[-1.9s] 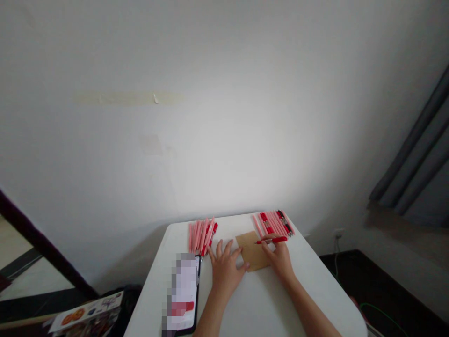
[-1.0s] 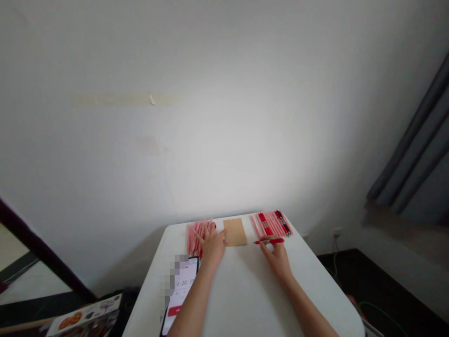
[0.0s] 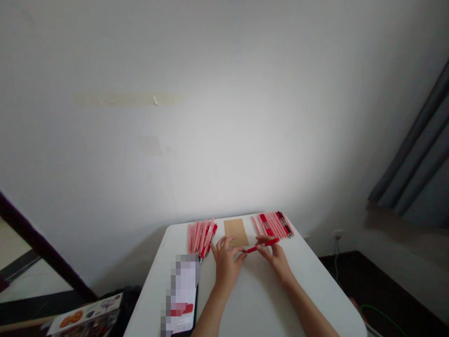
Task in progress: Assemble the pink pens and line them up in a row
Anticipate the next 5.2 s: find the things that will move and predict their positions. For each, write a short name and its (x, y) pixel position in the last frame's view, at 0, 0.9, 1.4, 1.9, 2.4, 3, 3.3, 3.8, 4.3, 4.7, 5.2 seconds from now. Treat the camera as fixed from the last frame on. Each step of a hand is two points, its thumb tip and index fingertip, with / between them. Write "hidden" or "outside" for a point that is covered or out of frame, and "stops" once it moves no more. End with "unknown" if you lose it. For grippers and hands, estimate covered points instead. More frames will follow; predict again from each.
pink pen with red cap: (262, 246) (269, 249) (269, 249) (272, 244) (281, 238) (282, 229) (276, 232) (268, 234) (266, 237) stops
left hand: (244, 253)/(245, 251) (246, 255)/(246, 251) (245, 256)/(245, 252) (246, 244)/(247, 242) (256, 235)/(255, 232) (261, 230)/(260, 225) (259, 231)/(259, 224) (257, 230)/(257, 226) (256, 228)/(256, 223) (256, 227)/(256, 222) (257, 225)/(255, 220)
right hand: (258, 246)/(258, 239) (282, 235)/(279, 244) (283, 232)/(277, 241) (274, 239)/(274, 229) (280, 232)/(283, 224) (279, 233)/(281, 227) (275, 235)/(273, 229) (272, 235)/(271, 234) (272, 240)/(269, 239) (270, 243)/(265, 235) (269, 241)/(267, 241)

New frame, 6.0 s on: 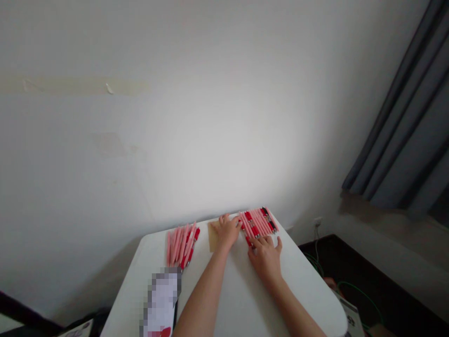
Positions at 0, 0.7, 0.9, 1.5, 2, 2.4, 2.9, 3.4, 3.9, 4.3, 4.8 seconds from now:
left hand: (241, 222)/(240, 217) (240, 215)/(240, 213) (241, 217)/(240, 214) (240, 218)/(239, 215) (237, 230)/(236, 226) (240, 236)/(237, 228) (241, 236)/(238, 230) (244, 235)/(241, 227) stops

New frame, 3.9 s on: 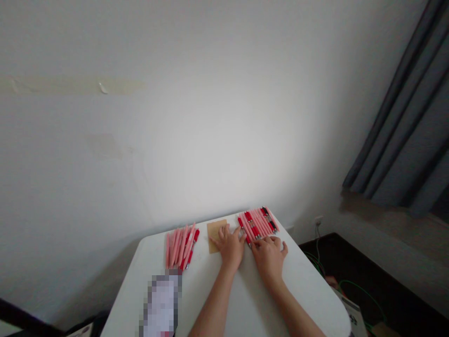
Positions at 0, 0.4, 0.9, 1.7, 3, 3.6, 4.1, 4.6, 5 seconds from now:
pink pen barrel: hidden hidden hidden hidden hidden hidden (184, 250) (185, 250) (206, 248)
left hand: (244, 235)/(240, 227) (244, 236)/(242, 227) (245, 236)/(242, 227) (243, 235)/(241, 226) (202, 248)/(203, 244) (178, 262)/(179, 259) (179, 262)/(180, 259) (182, 258)/(184, 259) (202, 250)/(202, 249)
right hand: (255, 241)/(254, 245) (255, 241)/(254, 246) (254, 241)/(254, 244) (253, 241)/(253, 248) (229, 247)/(224, 248) (194, 248)/(186, 246) (189, 247)/(181, 249) (193, 246)/(186, 247) (211, 246)/(210, 246)

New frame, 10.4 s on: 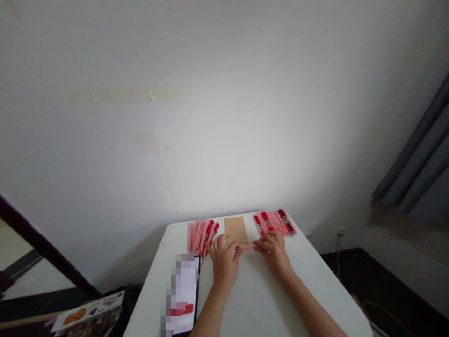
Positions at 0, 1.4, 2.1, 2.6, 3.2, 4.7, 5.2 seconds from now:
pink pen barrel: (247, 247) (248, 246) (265, 239) (267, 241) (267, 242) (253, 247) (251, 251)
thin pen refill: hidden hidden (244, 244) (238, 238) (224, 238) (223, 232) (223, 232)
left hand: (241, 248)/(239, 248) (239, 246)/(238, 248) (237, 245)/(237, 246) (232, 244)/(232, 245) (223, 247)/(219, 247) (241, 254)/(242, 251) (243, 252)/(243, 250)
right hand: (255, 247)/(251, 242) (256, 245)/(252, 241) (262, 238)/(258, 237) (263, 237)/(261, 236) (262, 239)/(260, 237) (256, 248)/(249, 244) (254, 250)/(249, 248)

